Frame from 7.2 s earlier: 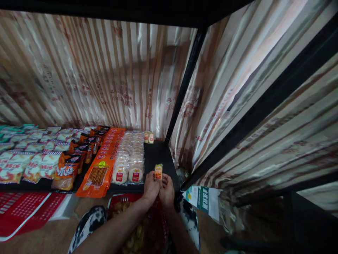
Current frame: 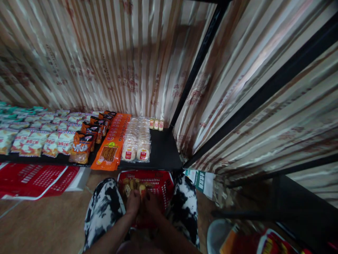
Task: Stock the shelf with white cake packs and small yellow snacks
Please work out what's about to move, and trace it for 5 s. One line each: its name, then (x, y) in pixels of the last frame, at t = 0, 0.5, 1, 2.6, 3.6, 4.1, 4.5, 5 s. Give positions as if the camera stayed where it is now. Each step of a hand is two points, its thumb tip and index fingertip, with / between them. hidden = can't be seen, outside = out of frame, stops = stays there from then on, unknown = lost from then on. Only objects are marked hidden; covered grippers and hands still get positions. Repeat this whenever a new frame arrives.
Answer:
small yellow snack pack: (143, 191) (146, 188) (147, 189) (161, 166) (168, 141) (170, 132) (169, 127) (167, 125)
right hand: (145, 195)/(142, 191) (148, 194)/(146, 191) (149, 194)/(152, 185) (163, 171)/(163, 169) (170, 144)/(170, 145) (171, 136)/(170, 136) (170, 131)/(170, 131) (168, 131)/(168, 129)

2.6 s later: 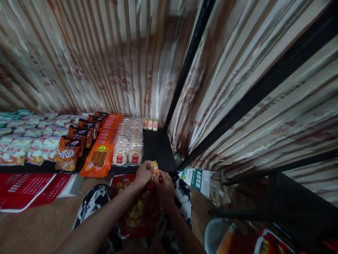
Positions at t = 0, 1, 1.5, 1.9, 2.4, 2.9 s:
small yellow snack pack: (154, 169) (162, 142) (164, 132) (163, 127) (161, 125) (161, 125)
left hand: (152, 167)/(154, 165) (160, 146)/(160, 142) (162, 136)/(164, 135) (163, 131)/(163, 130) (160, 130)/(160, 128) (159, 129)/(161, 129)
right hand: (156, 174)/(156, 172) (164, 145)/(163, 146) (165, 136)/(165, 136) (164, 131)/(164, 131) (163, 131)/(163, 129) (162, 131)/(162, 128)

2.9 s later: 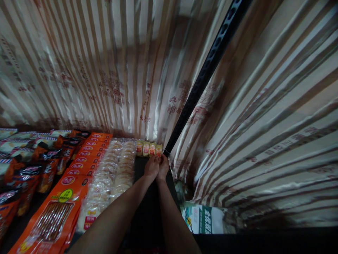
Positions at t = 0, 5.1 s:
left hand: (157, 159)/(159, 157) outside
right hand: (160, 159)/(161, 154) outside

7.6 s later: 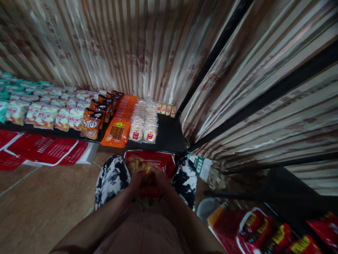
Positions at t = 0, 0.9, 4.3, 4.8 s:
small yellow snack pack: (148, 171) (158, 156) (160, 110) (161, 111)
left hand: (145, 174)/(146, 171) (159, 161)/(155, 160) (168, 116)/(168, 115) (170, 116)/(171, 115)
right hand: (150, 169)/(149, 164) (160, 160)/(158, 156) (172, 119)/(172, 116) (173, 120)/(174, 116)

